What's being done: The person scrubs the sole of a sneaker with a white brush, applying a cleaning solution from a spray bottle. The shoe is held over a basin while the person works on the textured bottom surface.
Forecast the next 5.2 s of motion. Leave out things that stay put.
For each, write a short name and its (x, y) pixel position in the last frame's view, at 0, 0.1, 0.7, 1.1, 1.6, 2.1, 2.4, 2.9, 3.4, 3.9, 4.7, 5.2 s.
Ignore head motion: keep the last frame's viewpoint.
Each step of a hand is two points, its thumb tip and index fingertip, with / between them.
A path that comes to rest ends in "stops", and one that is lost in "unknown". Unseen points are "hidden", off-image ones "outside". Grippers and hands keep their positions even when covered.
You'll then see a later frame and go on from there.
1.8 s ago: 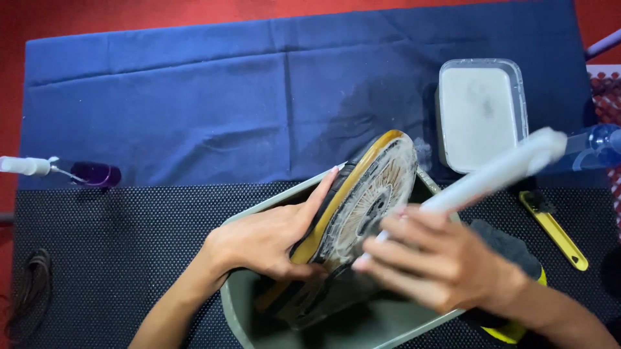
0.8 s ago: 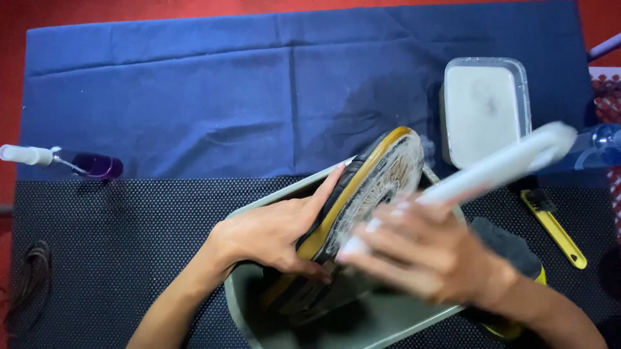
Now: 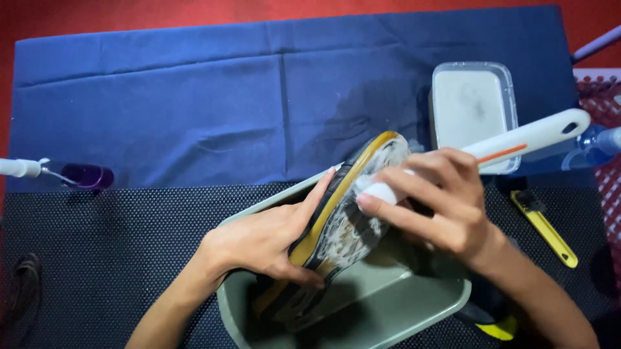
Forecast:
white brush with orange stripe: (472, 157) (489, 120) (471, 115) (481, 110) (512, 143) (471, 186) (465, 201) (460, 209) (477, 188) (476, 190) (443, 222) (461, 190)
right hand: (390, 193)/(372, 186) (423, 143)/(401, 139) (428, 145)/(416, 141) (432, 147)/(423, 141) (445, 206)/(416, 191) (400, 248)/(392, 242) (391, 257)/(379, 255) (385, 276)/(365, 263) (384, 267)/(371, 257) (390, 255)/(367, 247) (369, 277)/(350, 266) (368, 258)/(366, 247)

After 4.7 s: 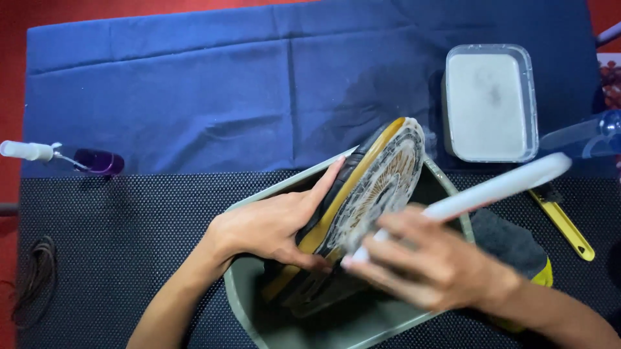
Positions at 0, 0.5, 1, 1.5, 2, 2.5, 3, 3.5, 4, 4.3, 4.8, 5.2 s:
white brush with orange stripe: (456, 206) (477, 172) (494, 133) (518, 117) (516, 90) (511, 88) (517, 85) (523, 87) (517, 96) (518, 81) (503, 91) (511, 88)
right hand: (376, 261)/(357, 250) (376, 242)/(374, 231) (396, 205)/(377, 190) (436, 155)/(404, 147) (438, 118)/(408, 107) (443, 119)/(407, 107) (438, 112)/(400, 100) (435, 121)/(396, 107) (433, 130)/(399, 120) (442, 122)/(413, 113) (441, 123)/(409, 112) (438, 130)/(402, 123)

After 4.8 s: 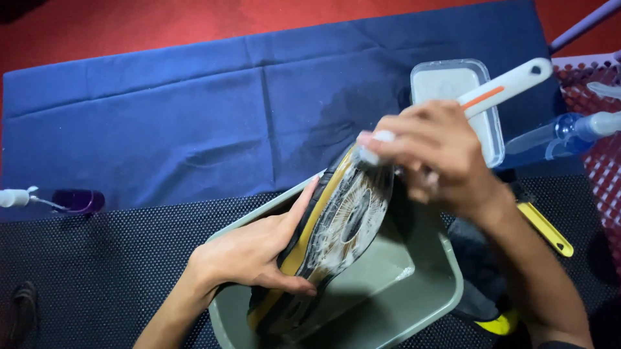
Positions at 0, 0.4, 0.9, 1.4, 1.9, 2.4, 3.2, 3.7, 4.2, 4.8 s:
white brush with orange stripe: (454, 109) (457, 107) (461, 112) (471, 102) (458, 95) (491, 104) (501, 123) (462, 170) (440, 215) (426, 240)
right hand: (404, 141)/(372, 133) (399, 148)/(365, 144) (408, 145)/(368, 137) (398, 139)/(373, 129) (411, 139)/(377, 135) (437, 148)/(411, 133) (427, 172)/(402, 187) (399, 234)/(378, 227) (365, 273)/(360, 264) (361, 287)/(356, 279)

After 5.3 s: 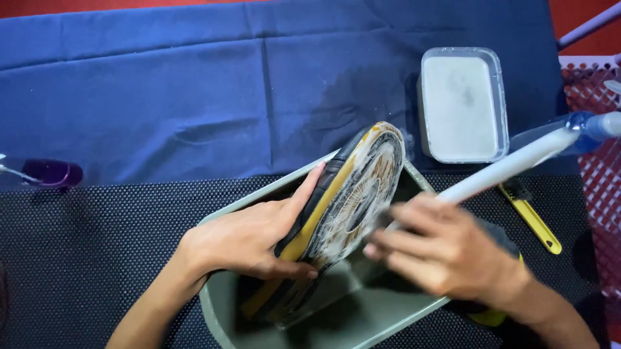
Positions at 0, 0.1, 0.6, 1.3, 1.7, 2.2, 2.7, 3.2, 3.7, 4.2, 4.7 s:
white brush with orange stripe: (470, 188) (480, 170) (495, 132) (510, 145) (479, 184) (482, 176) (446, 204) (433, 220) (438, 226) (446, 200) (500, 121)
right hand: (387, 246)/(374, 242) (398, 230)/(379, 228) (423, 190)/(399, 193) (410, 210)/(390, 208) (374, 248)/(389, 250) (383, 250)/(366, 244) (367, 272)/(349, 261) (362, 283)/(338, 266) (351, 273)/(339, 261) (359, 255)/(343, 238) (424, 179)/(390, 159)

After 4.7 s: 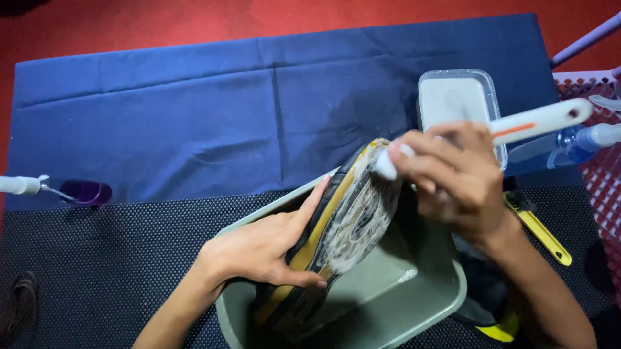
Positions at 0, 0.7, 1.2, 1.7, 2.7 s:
white brush with orange stripe: (483, 134) (493, 117) (492, 112) (500, 124) (559, 164)
right hand: (418, 188)/(388, 171) (425, 148)/(405, 141) (440, 150)/(415, 161) (429, 195)/(408, 194) (465, 145)/(470, 115)

